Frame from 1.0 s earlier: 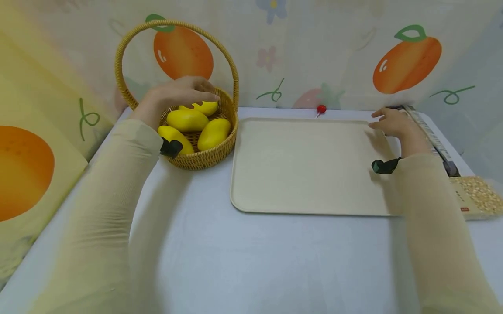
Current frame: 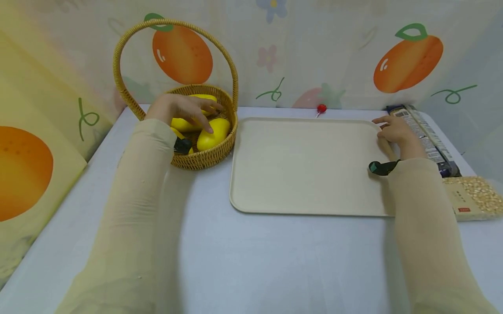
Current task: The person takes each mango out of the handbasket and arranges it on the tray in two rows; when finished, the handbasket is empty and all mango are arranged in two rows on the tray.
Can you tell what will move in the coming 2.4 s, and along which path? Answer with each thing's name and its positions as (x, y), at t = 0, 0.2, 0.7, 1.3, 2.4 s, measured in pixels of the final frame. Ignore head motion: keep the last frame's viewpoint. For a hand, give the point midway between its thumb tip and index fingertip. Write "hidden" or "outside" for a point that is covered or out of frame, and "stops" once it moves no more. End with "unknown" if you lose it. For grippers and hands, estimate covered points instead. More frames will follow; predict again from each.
yellow mango: (214, 133) (213, 133) (212, 135) (212, 135) (225, 106)
left hand: (215, 121) (214, 124) (214, 130) (215, 128) (223, 101)

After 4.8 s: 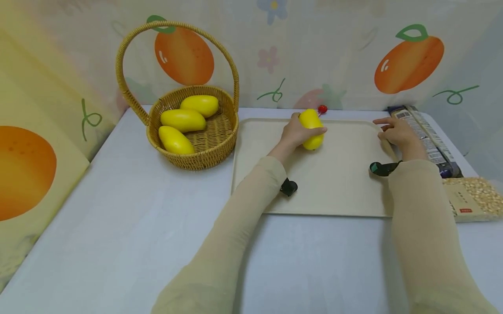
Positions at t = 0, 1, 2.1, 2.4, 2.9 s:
left hand: (307, 122) (300, 126) (297, 112) (305, 105) (297, 92)

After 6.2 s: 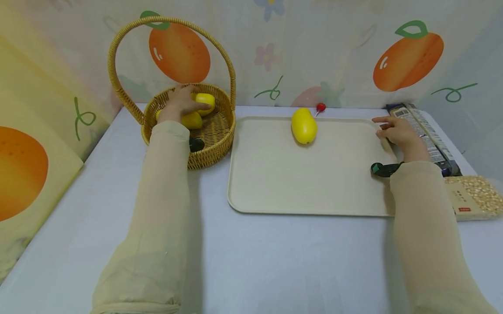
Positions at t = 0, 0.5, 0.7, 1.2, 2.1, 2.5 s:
yellow mango: (199, 103) (200, 103) (201, 104) (204, 103) (204, 94) (205, 93)
left hand: (200, 96) (199, 100) (198, 102) (200, 103) (200, 88) (205, 83)

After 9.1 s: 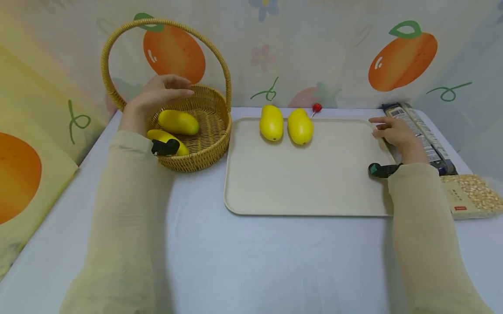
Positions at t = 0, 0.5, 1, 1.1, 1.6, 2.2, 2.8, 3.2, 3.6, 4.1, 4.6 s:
yellow mango with green tip: (178, 122) (178, 122) (178, 122) (180, 123) (186, 122) (189, 121) (191, 114) (198, 101) (219, 95) (252, 105) (268, 118)
left hand: (189, 88) (186, 97) (188, 108) (187, 109) (188, 116) (189, 120) (191, 112) (197, 100) (218, 94) (247, 106) (267, 117)

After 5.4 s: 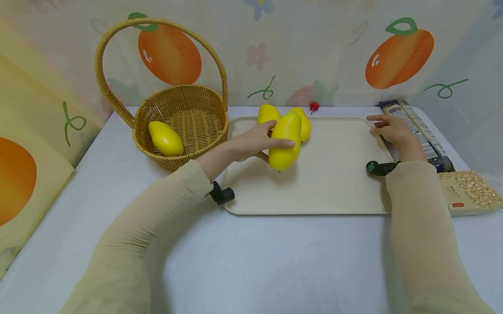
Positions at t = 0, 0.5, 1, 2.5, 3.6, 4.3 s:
yellow mango with green tip: (285, 141) (295, 152) (303, 154) (306, 167) stops
left hand: (285, 137) (297, 149) (304, 150) (305, 156) (301, 155) (296, 133)

